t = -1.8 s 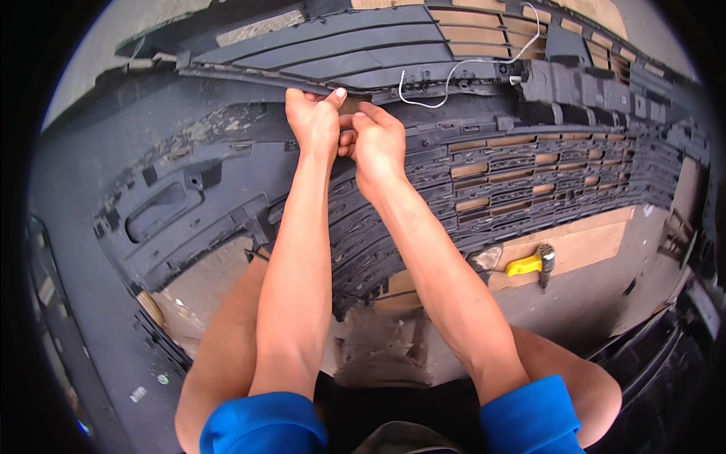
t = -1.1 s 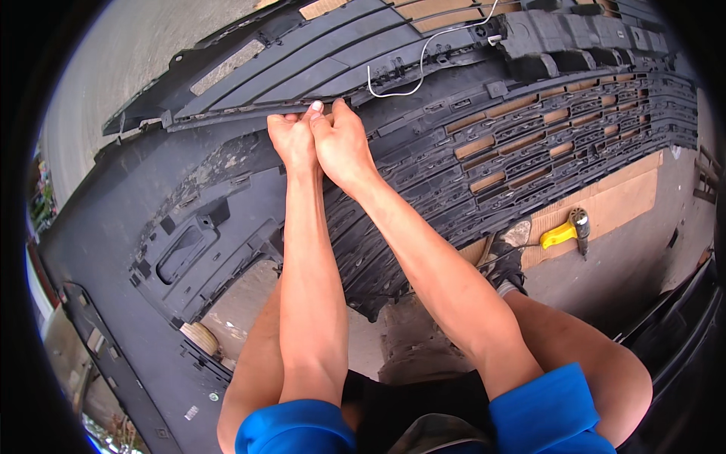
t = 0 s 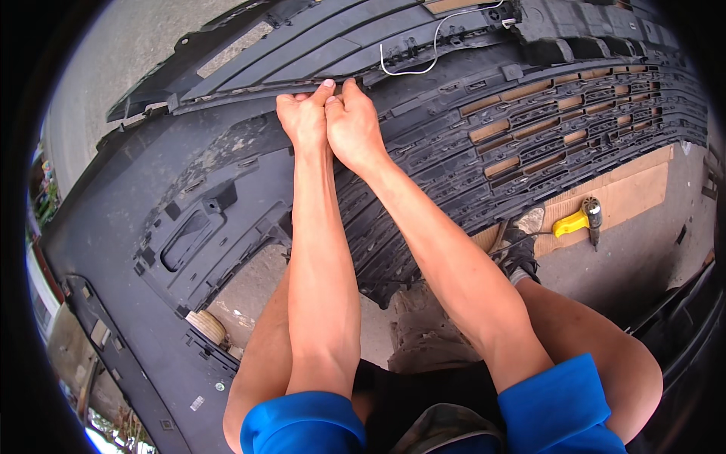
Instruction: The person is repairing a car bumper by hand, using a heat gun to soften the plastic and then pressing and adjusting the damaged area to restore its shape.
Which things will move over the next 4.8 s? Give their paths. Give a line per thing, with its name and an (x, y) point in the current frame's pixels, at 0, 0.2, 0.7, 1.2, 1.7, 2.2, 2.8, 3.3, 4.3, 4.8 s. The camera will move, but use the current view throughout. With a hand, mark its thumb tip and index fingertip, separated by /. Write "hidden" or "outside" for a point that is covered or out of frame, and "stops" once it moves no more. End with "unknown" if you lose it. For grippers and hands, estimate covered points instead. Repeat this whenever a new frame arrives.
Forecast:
left hand: (328, 79)/(323, 77) (323, 79)/(316, 75) (306, 70)/(305, 83) (308, 72)/(307, 87) (328, 79)/(319, 73) (323, 83)/(312, 81) (330, 82)/(330, 89) (301, 71)/(306, 92) (250, 84)/(265, 85) (282, 80)/(285, 84)
right hand: (331, 97)/(337, 90) (331, 97)/(344, 82) (327, 101)/(347, 81) (328, 102)/(347, 84) (332, 99)/(342, 87) (335, 98)/(335, 95) (347, 89)/(337, 94) (345, 82)/(340, 83) stops

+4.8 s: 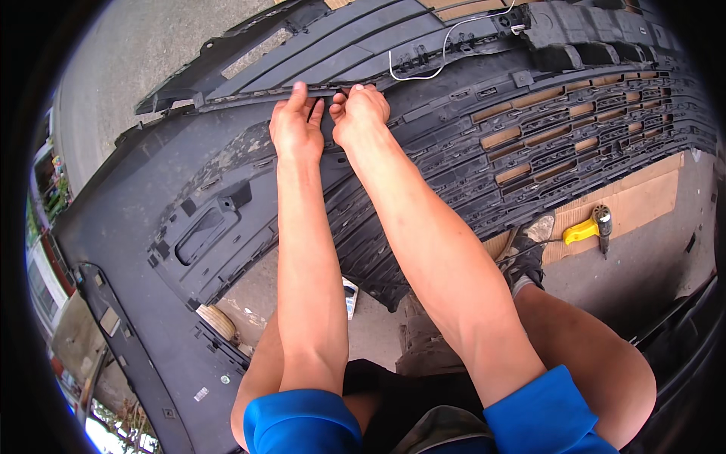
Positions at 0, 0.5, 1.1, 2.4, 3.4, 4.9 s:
bent white wire: (450, 30) (450, 30) (450, 30) (450, 30) (458, 21) (468, 25)
left hand: (298, 85)/(300, 89) (334, 87)/(326, 86) (333, 90)/(317, 91) (342, 83)/(323, 78) (336, 90)/(320, 83) (345, 83)/(324, 78)
right hand: (358, 85)/(350, 85) (358, 84)/(350, 84) (356, 85)/(348, 87) (392, 93)/(387, 69) (337, 82)/(336, 63) (416, 93)/(390, 72)

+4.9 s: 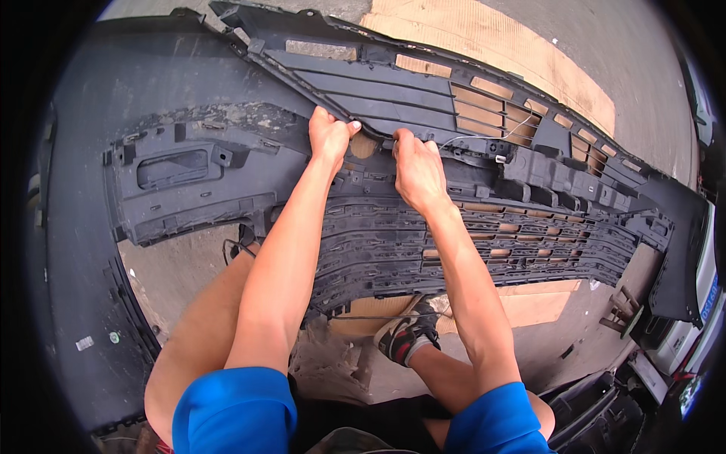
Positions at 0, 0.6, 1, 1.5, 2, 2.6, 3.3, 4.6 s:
bent white wire: (471, 137) (471, 138) (473, 138) (467, 134) (463, 132) (461, 133) (459, 129) (445, 145)
right hand: (407, 163)/(401, 138) (403, 155)/(406, 137) (410, 152)/(410, 147) (398, 155)/(397, 153) (387, 157)/(386, 155) (387, 154)/(385, 153) (387, 147)/(385, 145) (487, 308)/(493, 302)

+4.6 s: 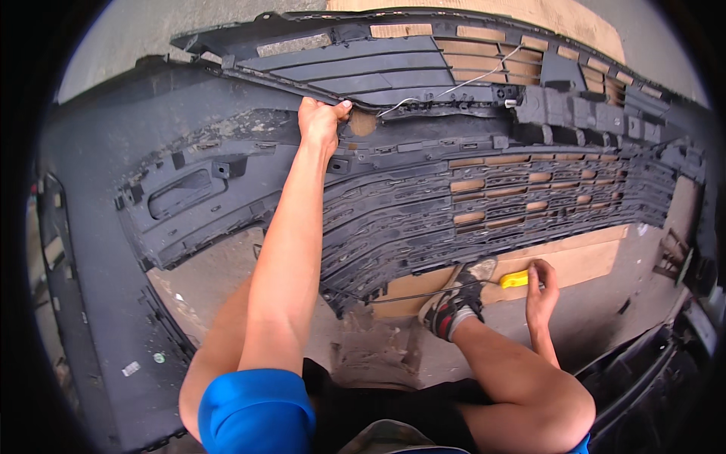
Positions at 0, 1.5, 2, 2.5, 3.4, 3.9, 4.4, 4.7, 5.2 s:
heat gun with yellow handle: (526, 277) (541, 280) (557, 268) (562, 267) (560, 267) (562, 264) (594, 279) (656, 277) hidden
left hand: (350, 104)/(337, 93) (340, 104)/(337, 106) (342, 98)/(343, 99) (346, 105)/(345, 105) (351, 109)/(345, 104) (348, 110)/(348, 107) (259, 101)/(251, 121) (203, 366)/(208, 353) (314, 324)/(316, 321)
right hand: (531, 270)/(537, 263) (531, 275)/(531, 277) (546, 261)/(548, 264) (548, 260)/(550, 260) (545, 262)/(546, 262) (544, 260)/(547, 259) (561, 277)/(586, 259) (602, 318)/(618, 283) (661, 382)/(666, 349)

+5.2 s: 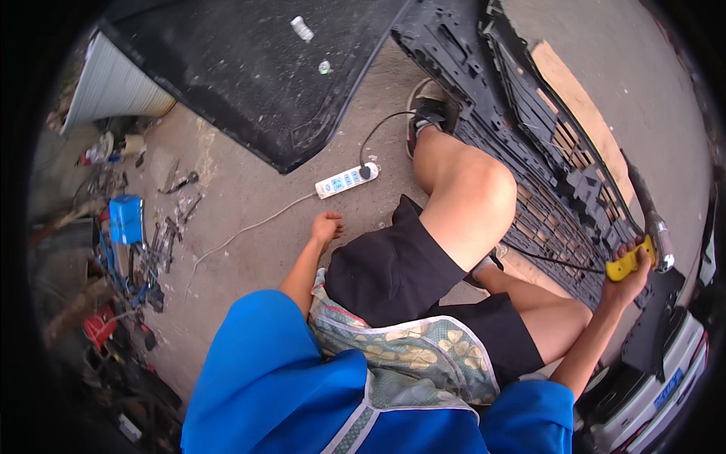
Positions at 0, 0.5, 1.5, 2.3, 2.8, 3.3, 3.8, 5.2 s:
heat gun with yellow handle: (653, 243) (643, 255) (626, 229) (622, 224) (577, 183) (552, 201) (558, 201) (617, 190)
black plastic welding strip: hidden hidden hidden (538, 119) (508, 104) (513, 108) (512, 110) (522, 113)
left hand: (339, 218)/(341, 217) (391, 154)/(391, 149) (488, 220)/(492, 216) (529, 112)/(523, 105) (502, 102)/(498, 100) (510, 109)/(506, 105) (511, 109)/(507, 105) (514, 119)/(516, 128)
right hand: (640, 248)/(637, 236) (625, 246)/(614, 247) (618, 239)/(627, 232) (605, 230)/(600, 230) (570, 194)/(568, 188) (546, 199)/(539, 201) (551, 202)/(545, 201) (605, 190)/(602, 191)

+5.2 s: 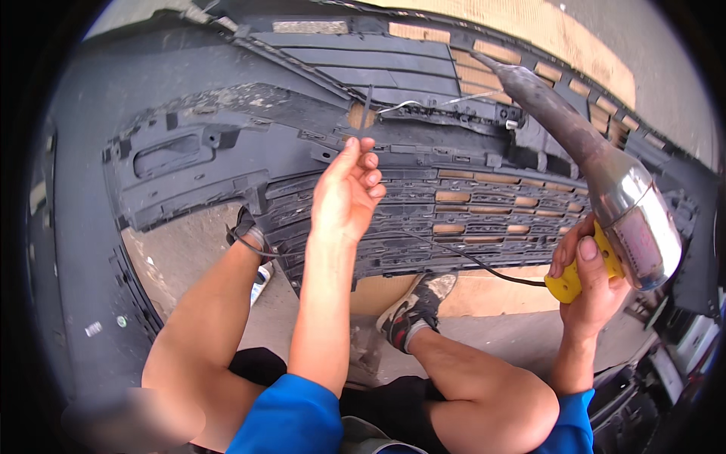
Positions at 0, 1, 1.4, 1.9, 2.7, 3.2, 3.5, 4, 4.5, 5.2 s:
heat gun with yellow handle: (622, 216) outside outside (318, 12) (308, 51) (315, 54) (318, 53) (328, 60) stops
black plastic welding strip: (366, 112) (391, 116) (393, 111) (395, 99) (381, 109) (382, 109) stops
left hand: (351, 140)/(369, 146) (405, 123)/(418, 126) (407, 101)/(422, 113) (415, 98)/(436, 109) (405, 106)/(410, 115) (403, 104)/(409, 110) (402, 106)/(411, 108) (401, 109)/(412, 108) stops
right hand: (583, 240)/(582, 219) (389, 72)/(418, 54) (283, 59)/(324, 46) (324, 86)/(361, 72) (312, 105)/(348, 92) (323, 102)/(351, 94) (326, 101)/(352, 93) (339, 102)/(364, 98) stops

